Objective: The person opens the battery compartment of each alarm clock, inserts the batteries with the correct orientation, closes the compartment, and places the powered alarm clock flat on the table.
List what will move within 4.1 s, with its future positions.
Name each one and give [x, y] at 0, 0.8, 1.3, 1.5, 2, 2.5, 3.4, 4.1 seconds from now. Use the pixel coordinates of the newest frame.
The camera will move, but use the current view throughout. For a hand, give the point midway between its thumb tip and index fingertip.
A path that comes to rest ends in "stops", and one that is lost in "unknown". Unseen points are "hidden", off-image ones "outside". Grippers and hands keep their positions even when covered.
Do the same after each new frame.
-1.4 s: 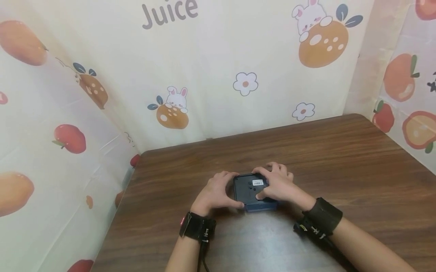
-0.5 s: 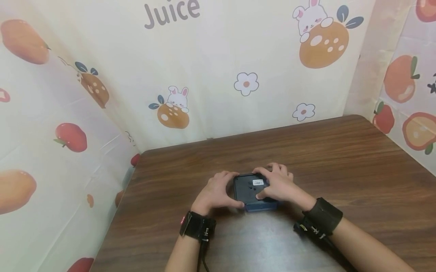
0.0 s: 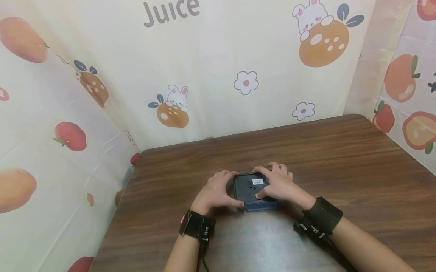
right hand: [256, 183] [256, 183] [255, 183] [255, 183] [266, 189] [274, 187] [275, 185] [278, 181]

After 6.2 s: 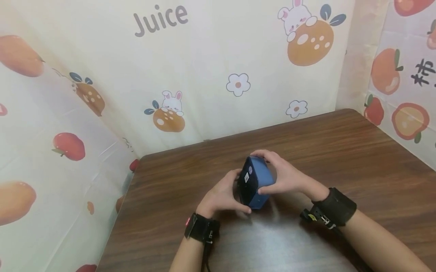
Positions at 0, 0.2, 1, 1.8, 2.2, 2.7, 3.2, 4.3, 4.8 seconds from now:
blue square alarm clock: [255, 183] [253, 183] [251, 183] [249, 184] [246, 184] [246, 184] [247, 185] [250, 187] [252, 189]
left hand: [249, 189] [248, 187] [246, 188] [244, 179] [242, 178] [241, 179] [242, 179] [244, 184] [246, 187]
right hand: [255, 173] [253, 173] [255, 177] [252, 178] [251, 180] [251, 185] [252, 185] [253, 188] [254, 190]

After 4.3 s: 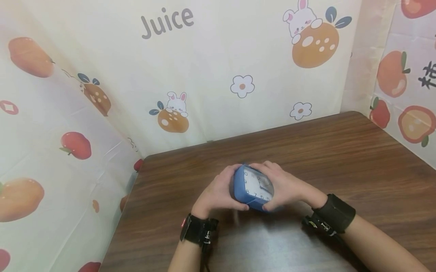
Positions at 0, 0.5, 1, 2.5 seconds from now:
blue square alarm clock: [253, 188] [255, 190] [256, 193] [258, 196]
left hand: [247, 185] [249, 188] [250, 193] [249, 198]
right hand: [256, 189] [258, 191] [259, 194] [263, 195]

